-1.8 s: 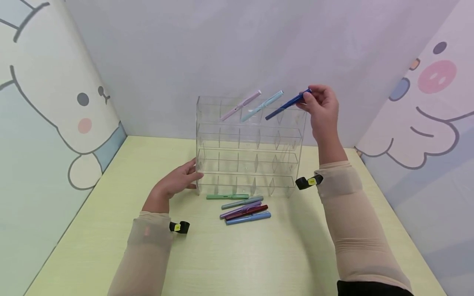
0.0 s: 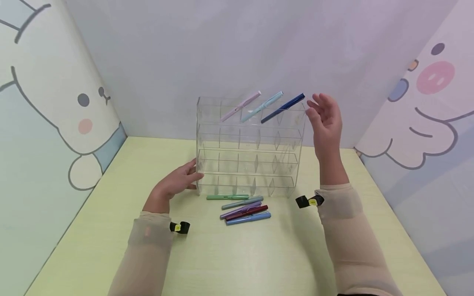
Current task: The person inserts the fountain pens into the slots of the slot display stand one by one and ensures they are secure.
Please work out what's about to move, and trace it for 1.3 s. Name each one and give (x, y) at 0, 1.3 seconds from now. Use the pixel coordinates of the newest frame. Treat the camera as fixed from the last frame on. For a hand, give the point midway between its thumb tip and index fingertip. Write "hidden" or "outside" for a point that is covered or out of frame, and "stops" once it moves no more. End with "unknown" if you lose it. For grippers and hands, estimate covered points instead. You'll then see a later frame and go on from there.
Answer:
right hand: (317, 101) (308, 145)

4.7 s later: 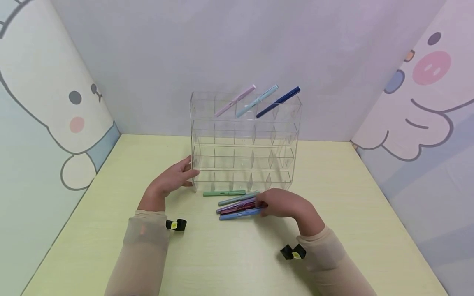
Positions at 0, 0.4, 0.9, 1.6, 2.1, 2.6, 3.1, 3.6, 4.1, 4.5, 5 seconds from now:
sky blue fountain pen: (241, 214) (242, 208) (247, 194) (259, 168) (270, 154) (275, 133) (266, 118) (258, 118) (250, 121) (245, 124) (240, 126)
right hand: (259, 216) (251, 204) (252, 181) (273, 156) (290, 143) (297, 124) (289, 107) (278, 107) (268, 109) (263, 111) (258, 114)

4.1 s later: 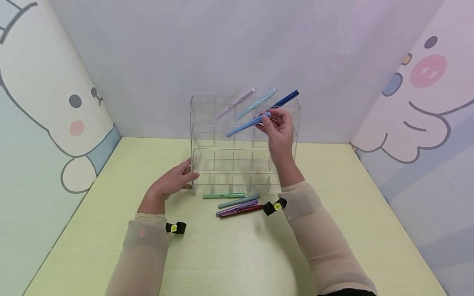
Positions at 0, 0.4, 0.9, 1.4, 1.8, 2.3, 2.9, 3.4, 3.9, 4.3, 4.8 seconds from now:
sky blue fountain pen: (249, 124) (244, 127) (239, 129) (236, 131) stops
right hand: (267, 112) (262, 115) (257, 117) (253, 120) (251, 121) (248, 122) (254, 120) (264, 128) (273, 143) (279, 153) (273, 163)

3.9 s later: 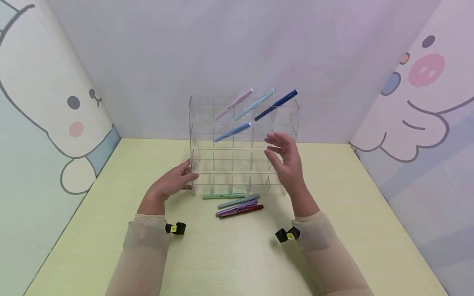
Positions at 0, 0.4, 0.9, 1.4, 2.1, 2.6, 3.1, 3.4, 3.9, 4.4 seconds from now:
dark red fountain pen: (241, 211) (241, 211) (241, 211) (241, 211) (241, 211) (241, 211) (240, 210) (241, 205) (243, 200) (248, 199)
right hand: (272, 143) (278, 153) (272, 163) (260, 187) (258, 207) (259, 212) (260, 211) (256, 208) (246, 197) (249, 189)

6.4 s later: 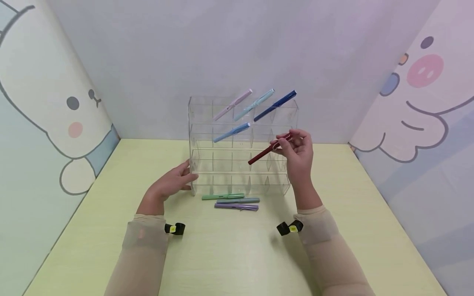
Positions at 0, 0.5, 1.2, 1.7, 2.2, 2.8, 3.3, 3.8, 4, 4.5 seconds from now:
dark red fountain pen: (270, 149) (273, 130) (273, 119) (266, 125) (255, 132) stops
right hand: (287, 135) (291, 115) (290, 103) (284, 108) (272, 116) (267, 121) (267, 123) (268, 122) (273, 121) (280, 136)

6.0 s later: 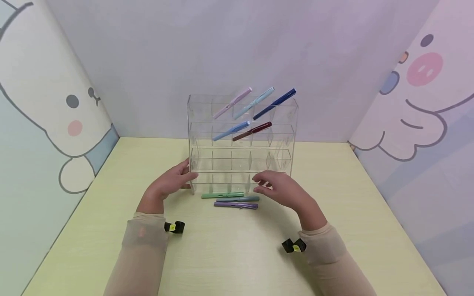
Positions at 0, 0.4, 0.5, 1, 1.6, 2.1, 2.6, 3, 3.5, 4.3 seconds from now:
purple fountain pen: (236, 205) (236, 205) (236, 205) (236, 205) (236, 203) (237, 200) (250, 193) (265, 176) (282, 161) (298, 137)
right hand: (253, 188) (252, 201) (252, 204) (252, 211) (254, 206) (245, 197) (253, 184) (272, 161) (299, 147) (321, 127)

